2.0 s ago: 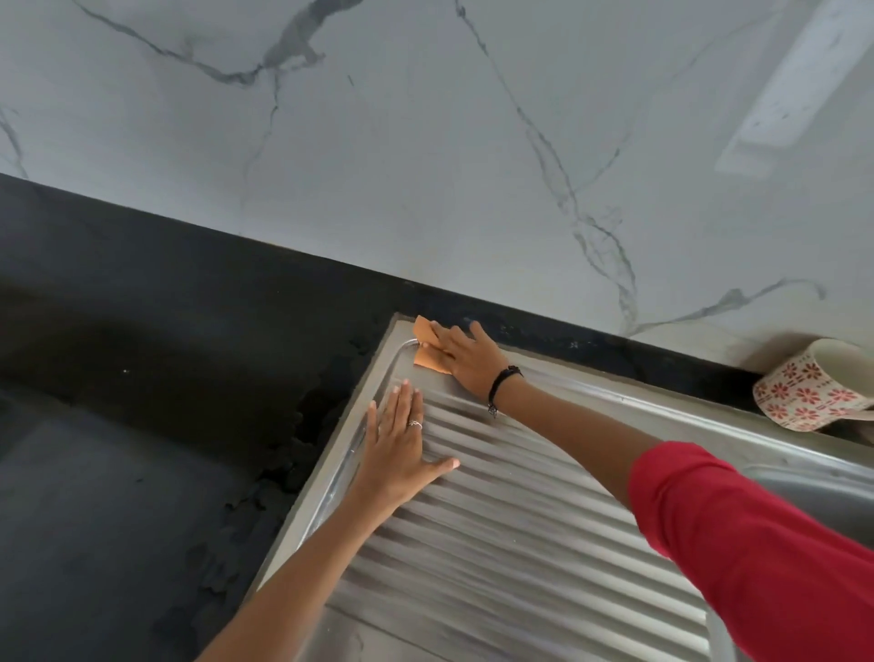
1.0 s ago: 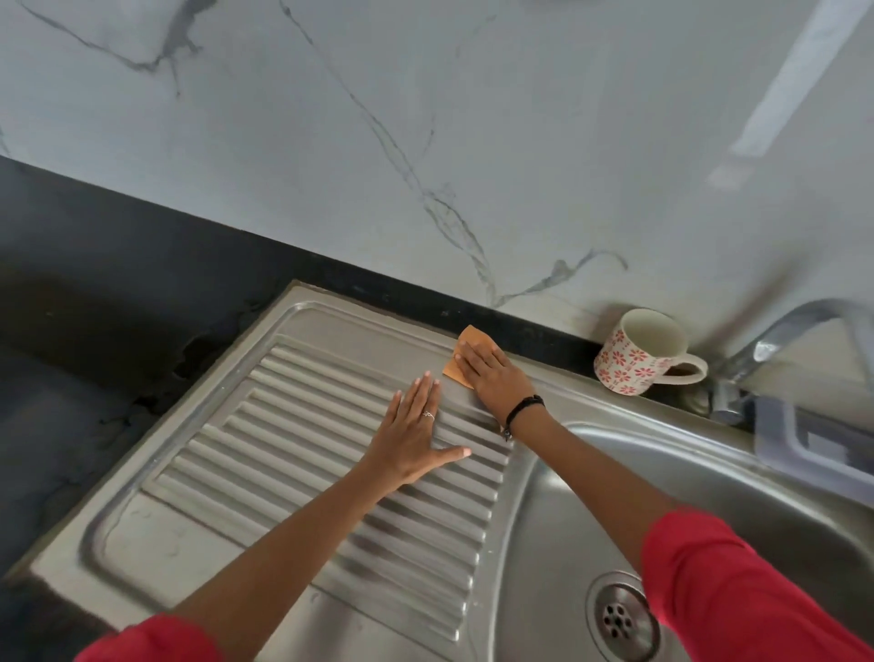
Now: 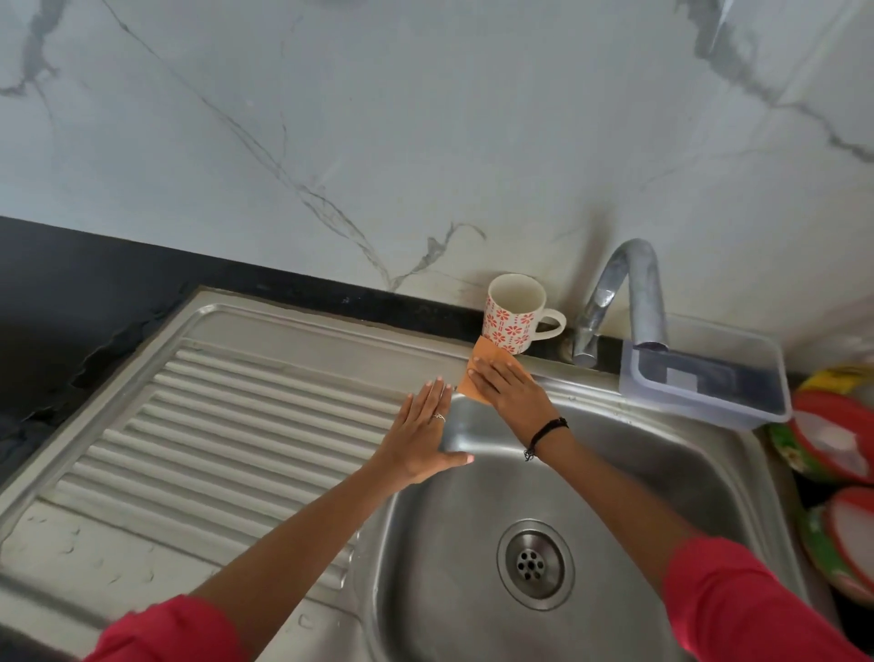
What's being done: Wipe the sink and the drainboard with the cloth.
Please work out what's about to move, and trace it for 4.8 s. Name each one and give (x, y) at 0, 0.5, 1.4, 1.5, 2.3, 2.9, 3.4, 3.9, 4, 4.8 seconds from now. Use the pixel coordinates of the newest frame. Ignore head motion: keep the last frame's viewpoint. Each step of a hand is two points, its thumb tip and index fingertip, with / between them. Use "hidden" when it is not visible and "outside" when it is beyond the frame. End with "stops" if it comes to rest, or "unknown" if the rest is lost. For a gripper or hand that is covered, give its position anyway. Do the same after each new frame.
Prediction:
orange cloth: (489, 371) (545, 382) (616, 446) (660, 495) (616, 435) (588, 398) (648, 421) (716, 435) (728, 440) (754, 502)
clear plastic container: (705, 375) (705, 375) (705, 375) (705, 375) (709, 366) (713, 343) (704, 344) (709, 354) (703, 356) (697, 370)
left hand: (473, 450)/(447, 379) (517, 456)/(498, 380) (545, 442)/(558, 381) (566, 435)/(581, 388) (662, 381)/(644, 376) (671, 347)/(638, 348) (649, 353)/(637, 349) (657, 366)/(633, 366) (653, 370)/(634, 367) (667, 392)/(642, 385)
right hand: (521, 432)/(488, 392) (573, 447)/(538, 397) (615, 463)/(620, 429) (670, 494)/(662, 460) unknown

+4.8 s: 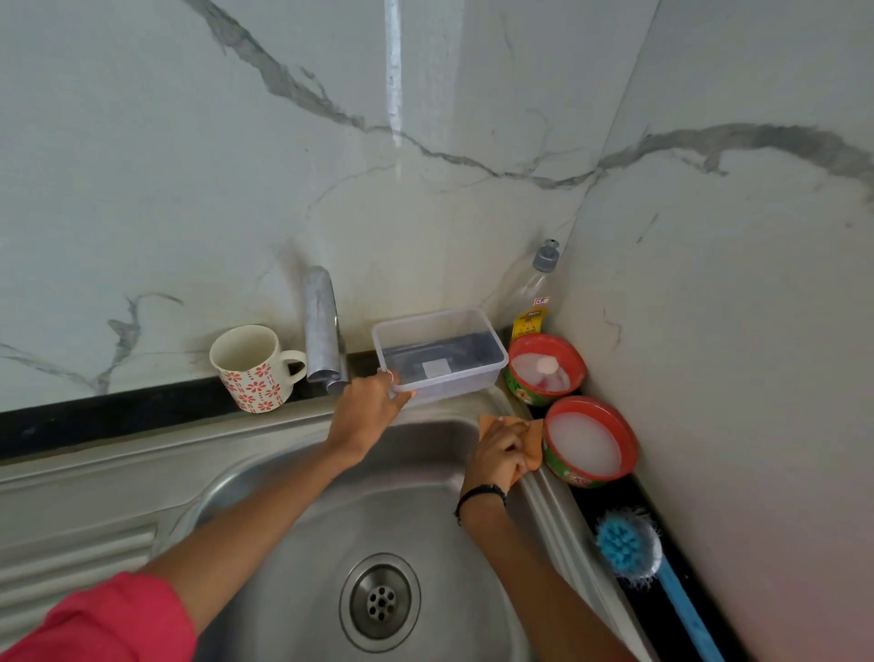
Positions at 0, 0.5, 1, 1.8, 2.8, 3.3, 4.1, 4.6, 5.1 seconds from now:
orange cloth: (511, 445) (529, 490) (568, 565) outside outside outside outside outside outside
left hand: (413, 387)/(396, 388) (430, 430)/(402, 358) outside/(472, 577) outside outside outside outside outside outside
right hand: (502, 450)/(502, 414) (516, 500)/(538, 470) (560, 578)/(577, 545) outside/(621, 660) outside outside outside outside outside

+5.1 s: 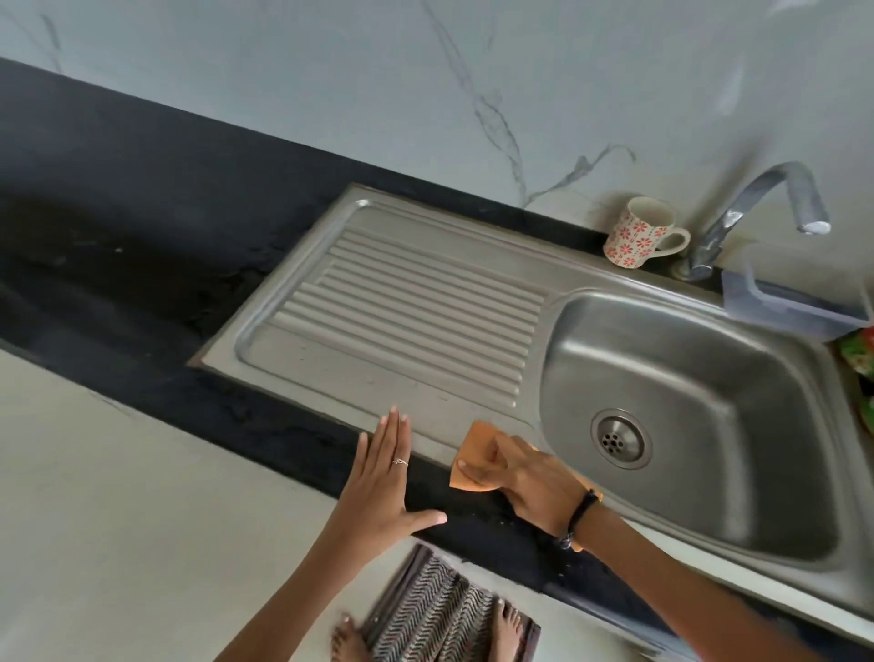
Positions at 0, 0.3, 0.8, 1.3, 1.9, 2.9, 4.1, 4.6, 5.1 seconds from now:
orange cloth: (492, 464) (444, 447) (351, 414) (291, 384) (265, 368) (289, 292) (359, 224) (396, 260) (347, 231)
left hand: (451, 509)/(397, 407) (381, 489)/(327, 394) (305, 447)/(257, 365) (236, 411)/(212, 319) (206, 380)/(213, 286) (254, 283)/(246, 225) (308, 223)/(308, 181) (297, 223)/(297, 179) (290, 224)/(287, 178)
right hand: (506, 486)/(456, 462) (468, 487)/(412, 448) (356, 420)/(315, 399) (291, 394)/(255, 373) (242, 409)/(217, 367) (284, 288)/(280, 256) (355, 207)/(369, 193) (407, 223)/(422, 219) (306, 218)/(348, 217)

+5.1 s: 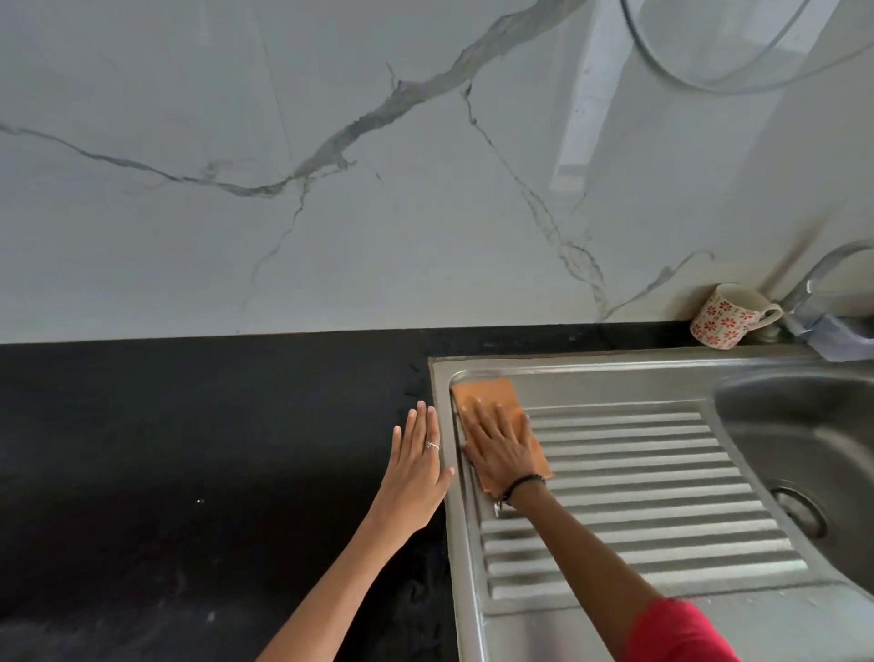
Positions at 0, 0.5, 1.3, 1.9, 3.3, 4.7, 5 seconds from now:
orange cloth: (498, 430) (496, 410) (678, 396) (720, 446) (524, 474) (586, 496) (528, 517)
left hand: (450, 457)/(428, 403) (494, 449)/(467, 400) (634, 451)/(610, 397) (618, 478)/(586, 419) (575, 585)/(493, 493) (602, 627)/(517, 525) (555, 652)/(467, 549)
right hand: (464, 440)/(464, 405) (463, 412)/(465, 380) (663, 386)/(664, 364) (704, 429)/(707, 407) (511, 484)/(482, 452) (569, 507)/(528, 475) (503, 544)/(466, 511)

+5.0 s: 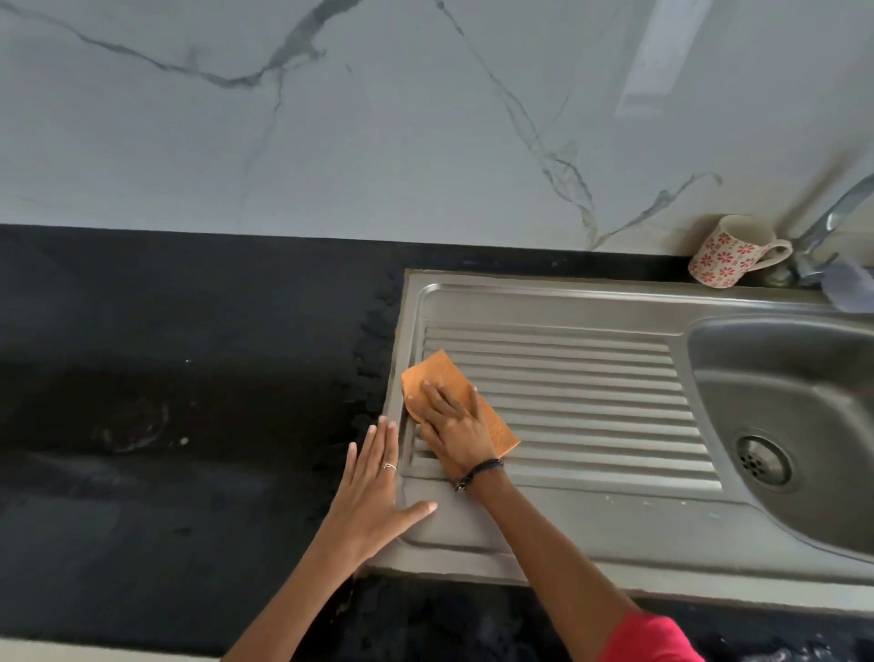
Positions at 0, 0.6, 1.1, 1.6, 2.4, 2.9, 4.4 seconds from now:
orange cloth: (456, 408) (591, 438) (730, 485) (591, 482) (458, 483) (479, 505) (634, 471)
left hand: (437, 501)/(384, 417) (519, 528)/(466, 441) (626, 573)/(564, 477) (560, 580)/(481, 481) (483, 578)/(390, 479) (537, 623)/(421, 504) (645, 613)/(526, 502)
right hand: (422, 422)/(407, 399) (566, 446)/(547, 411) (695, 475)/(695, 443) (560, 479)/(552, 452) (428, 503)/(402, 495) (462, 539)/(435, 530) (631, 476)/(620, 464)

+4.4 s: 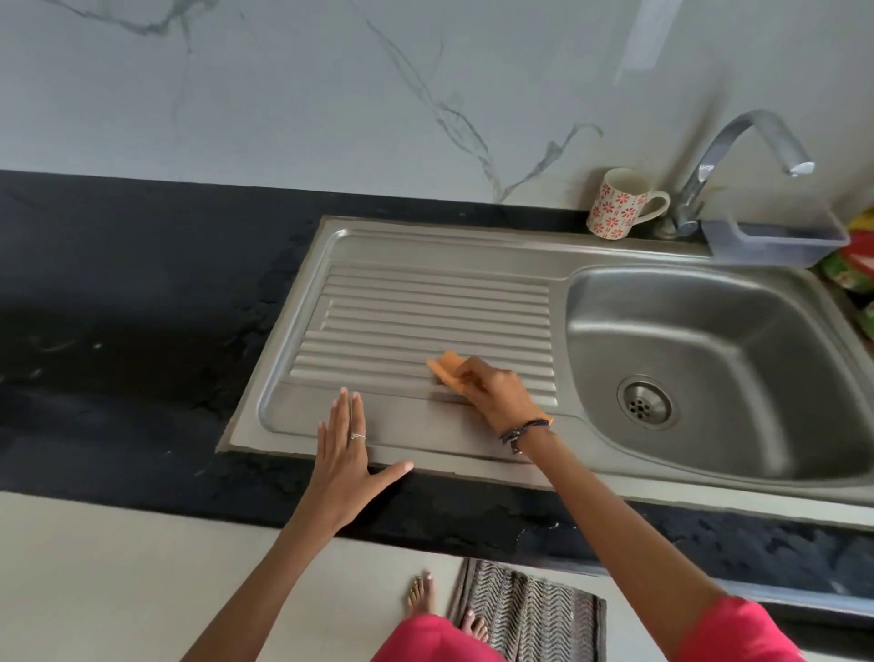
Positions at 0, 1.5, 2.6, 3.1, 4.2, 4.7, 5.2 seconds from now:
orange cloth: (467, 378) (405, 401) (679, 429) (669, 394) (489, 410) (503, 418) (603, 438)
left hand: (418, 468)/(353, 390) (390, 451)/(326, 386) (606, 484)/(507, 393) (619, 482)/(516, 388) (524, 483)/(423, 407) (552, 498)/(442, 416) (617, 494)/(524, 399)
right hand: (462, 381)/(459, 373) (381, 422)/(355, 430) (672, 419)/(655, 429) (673, 376)/(641, 370) (466, 449)/(445, 397) (489, 433)/(458, 429) (601, 455)/(581, 460)

